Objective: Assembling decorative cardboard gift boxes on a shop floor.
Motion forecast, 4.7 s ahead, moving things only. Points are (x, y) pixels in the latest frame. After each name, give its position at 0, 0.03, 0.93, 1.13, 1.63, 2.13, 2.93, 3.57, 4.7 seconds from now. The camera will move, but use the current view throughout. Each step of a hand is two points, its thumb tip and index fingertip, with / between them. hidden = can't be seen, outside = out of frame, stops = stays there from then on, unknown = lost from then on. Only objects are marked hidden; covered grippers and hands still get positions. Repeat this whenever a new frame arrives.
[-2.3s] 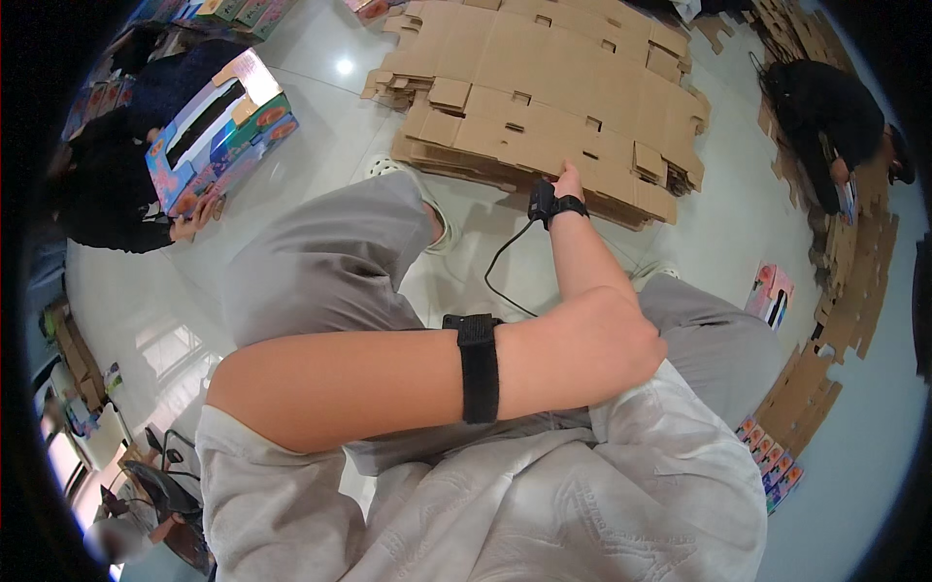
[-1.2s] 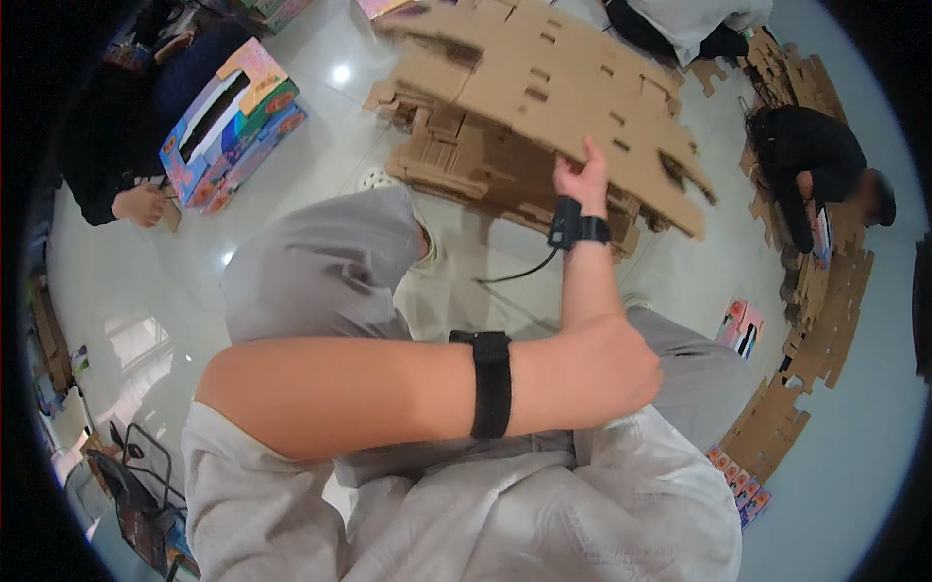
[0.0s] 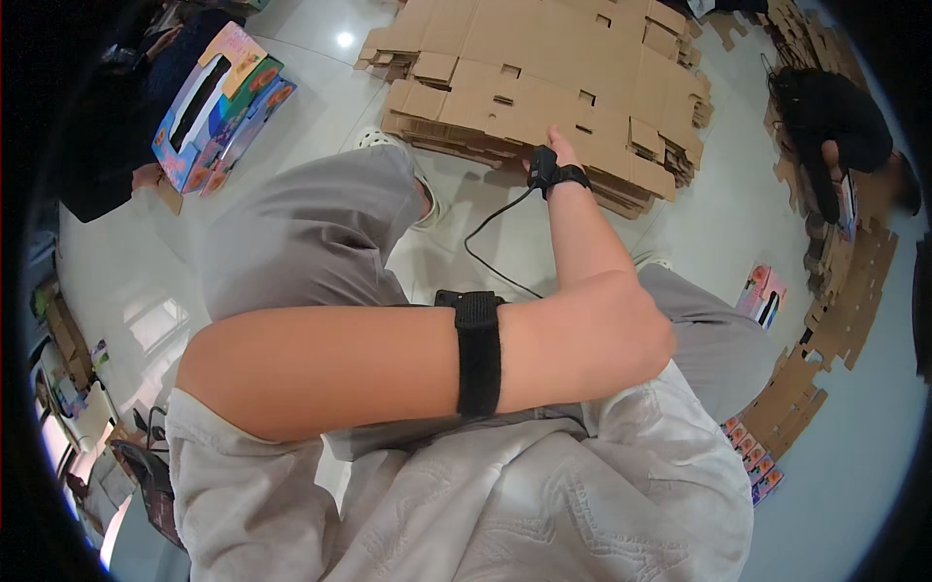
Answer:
bundle of flat brown cardboard box blanks: (542, 70) (542, 70) (543, 61) (546, 52) (611, 9) (577, 67) (565, 57) stops
left hand: (616, 352)/(624, 342) (616, 351)/(625, 341) (611, 368)/(629, 351) (602, 361)/(626, 342) (617, 326)/(637, 314) (614, 317)/(639, 302) (725, 255)/(754, 259) (702, 91)/(699, 94) (670, 234)/(678, 237)
right hand: (555, 123)/(540, 128) (554, 124)/(540, 129) (561, 129)/(545, 136) (561, 124)/(551, 121) (677, 45)/(670, 39) (573, 145)/(566, 138) (761, 76)/(743, 70) (790, 222)/(789, 200) unknown

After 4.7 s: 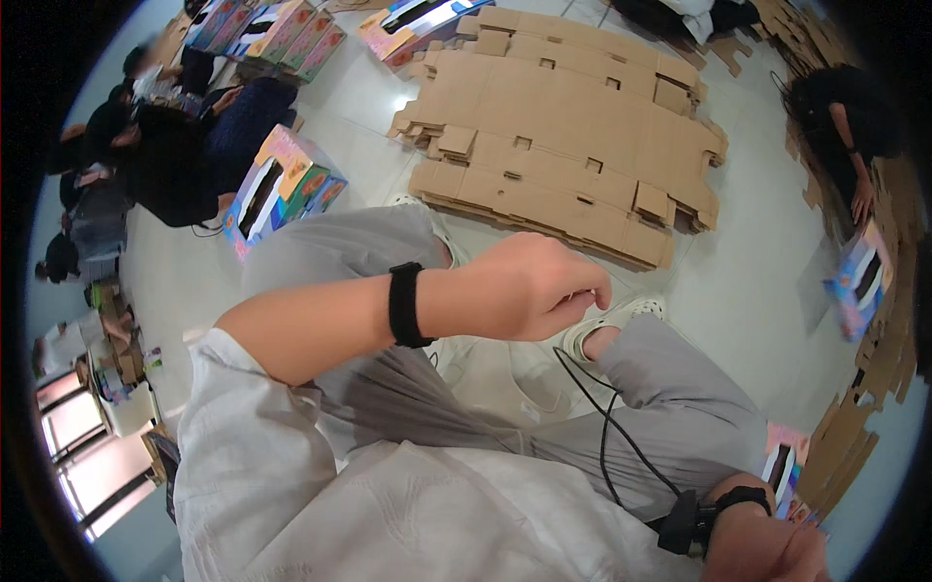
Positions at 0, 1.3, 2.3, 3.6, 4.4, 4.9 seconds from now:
blue and pink peach-print gift box: (862, 281) (862, 281) (786, 324) (756, 312) outside (612, 233)
left hand: (584, 301)/(593, 303) (537, 305)/(547, 308) (560, 280)/(575, 278) (554, 283)/(566, 283) (602, 145)/(550, 78) (598, 220)/(493, 123)

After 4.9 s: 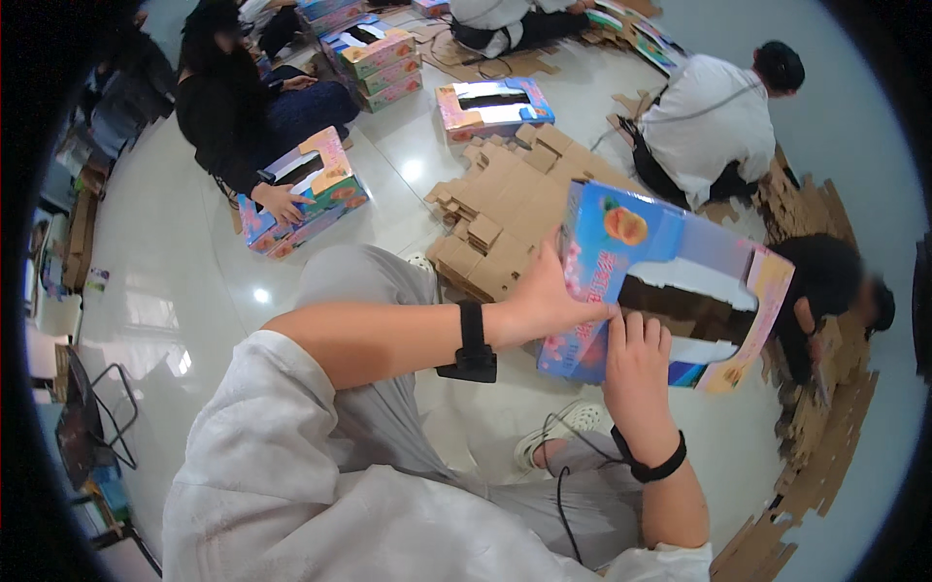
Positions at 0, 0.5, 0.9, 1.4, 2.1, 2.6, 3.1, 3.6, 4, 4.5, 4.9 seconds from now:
blue and pink peach-print gift box: (667, 291) (682, 310) (660, 335) (651, 349) (624, 336) (594, 340) (569, 361) (585, 356) stops
left hand: (612, 312)/(559, 228) (603, 258)/(608, 202) (583, 290)/(594, 250) (569, 267)/(563, 241) (566, 268)/(560, 254) (548, 290)/(561, 252) (475, 368)/(550, 339) (535, 360)/(566, 302) (540, 354)/(564, 295) stops
right hand: (619, 353)/(617, 309) (595, 370)/(594, 316) (567, 387)/(561, 350) (547, 387)/(548, 371) (563, 383)/(555, 363) (581, 375)/(565, 360) (580, 391)/(559, 378) (609, 347)/(611, 349) (596, 338)/(602, 339) (604, 336)/(618, 334) (607, 337)/(622, 331)

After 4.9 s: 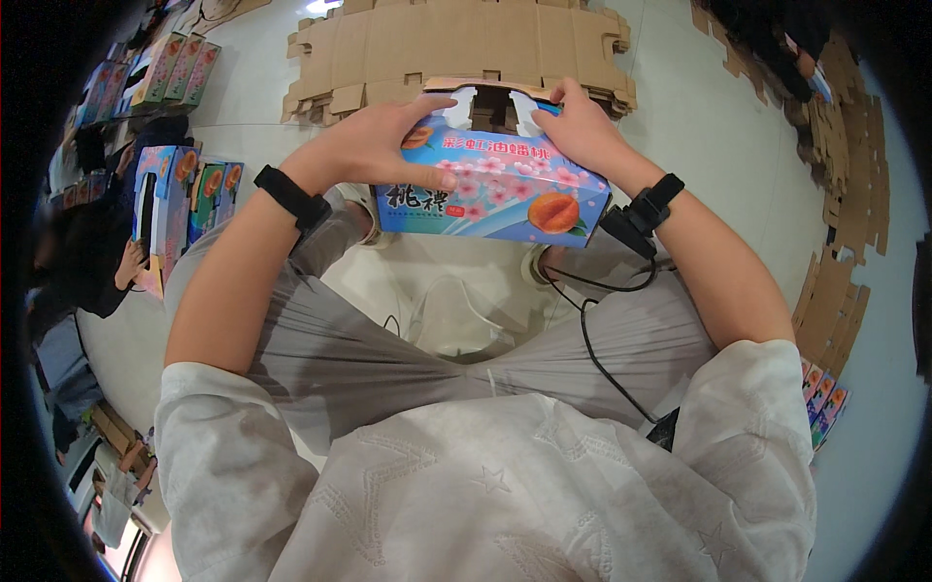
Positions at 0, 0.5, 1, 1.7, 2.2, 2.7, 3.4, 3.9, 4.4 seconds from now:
blue and pink peach-print gift box: (491, 163) (493, 162) (478, 173) (475, 161) (474, 163) (474, 160) (479, 183) (460, 213) (460, 206)
left hand: (446, 188)/(444, 105) (450, 185)/(443, 102) (459, 159)/(448, 106) (459, 89)/(441, 90) (468, 91)/(436, 109) (460, 93)/(433, 111) (505, 147)/(477, 114) (457, 263)/(455, 237) (468, 286)/(464, 276)
right hand: (536, 116)/(555, 99) (531, 117)/(548, 114) (505, 167)/(521, 140) (496, 143)/(522, 141) (497, 146)/(514, 135) (497, 147)/(511, 128) (506, 135)/(513, 110) (552, 130)/(556, 119) (545, 119)/(543, 103)

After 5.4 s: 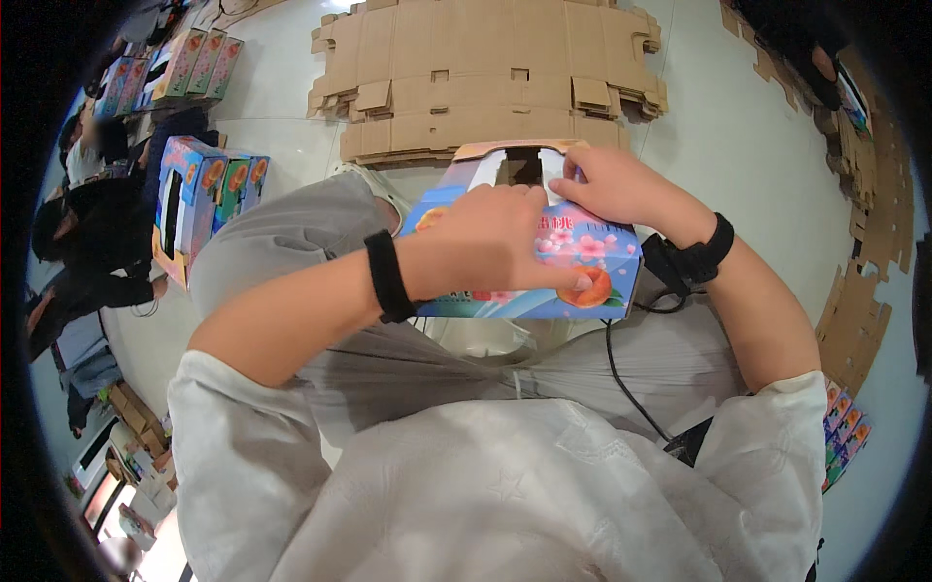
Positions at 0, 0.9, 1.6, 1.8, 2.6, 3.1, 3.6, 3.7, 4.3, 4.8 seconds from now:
blue and pink peach-print gift box: (527, 233) (523, 194) (519, 194) (519, 195) (500, 213) (497, 198) stops
left hand: (576, 291)/(517, 230) (594, 215)/(514, 196) (585, 211)/(513, 172) (584, 214)/(518, 170) (549, 199)/(511, 158) (478, 138)/(446, 149) (466, 137)/(448, 141) (465, 138)/(447, 143) (475, 137)/(445, 148) (475, 133)/(442, 145)
right hand: (552, 177)/(573, 177) (552, 142)/(570, 124) (557, 131)/(579, 113) (558, 128)/(580, 107) (542, 188)/(544, 129) (522, 193)/(545, 160) (523, 187)/(553, 164) (522, 186)/(553, 164) (521, 183)/(550, 162) (522, 181)/(548, 156)

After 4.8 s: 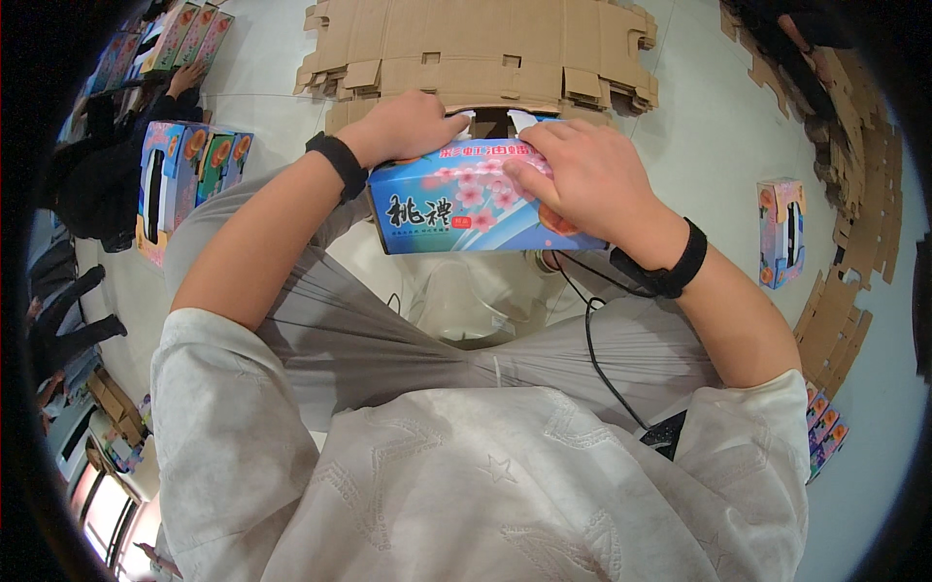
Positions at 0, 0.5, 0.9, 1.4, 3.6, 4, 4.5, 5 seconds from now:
blue and pink peach-print gift box: (484, 182) (486, 179) (491, 171) (495, 165) (503, 209) (541, 209) (589, 214) (567, 202)
left hand: (466, 121)/(431, 131) (480, 117)/(451, 116) (491, 177)/(483, 135) (455, 195)/(468, 122) (464, 203)/(463, 183) (459, 171)/(455, 162) (394, 129)/(386, 93) (412, 74)/(383, 44)
right hand: (512, 173)/(540, 149) (512, 166)/(538, 137) (525, 148)/(540, 113) (579, 79)/(593, 47) (656, 74)/(599, 89) (685, 80)/(654, 103) (795, 98)/(769, 187) unknown

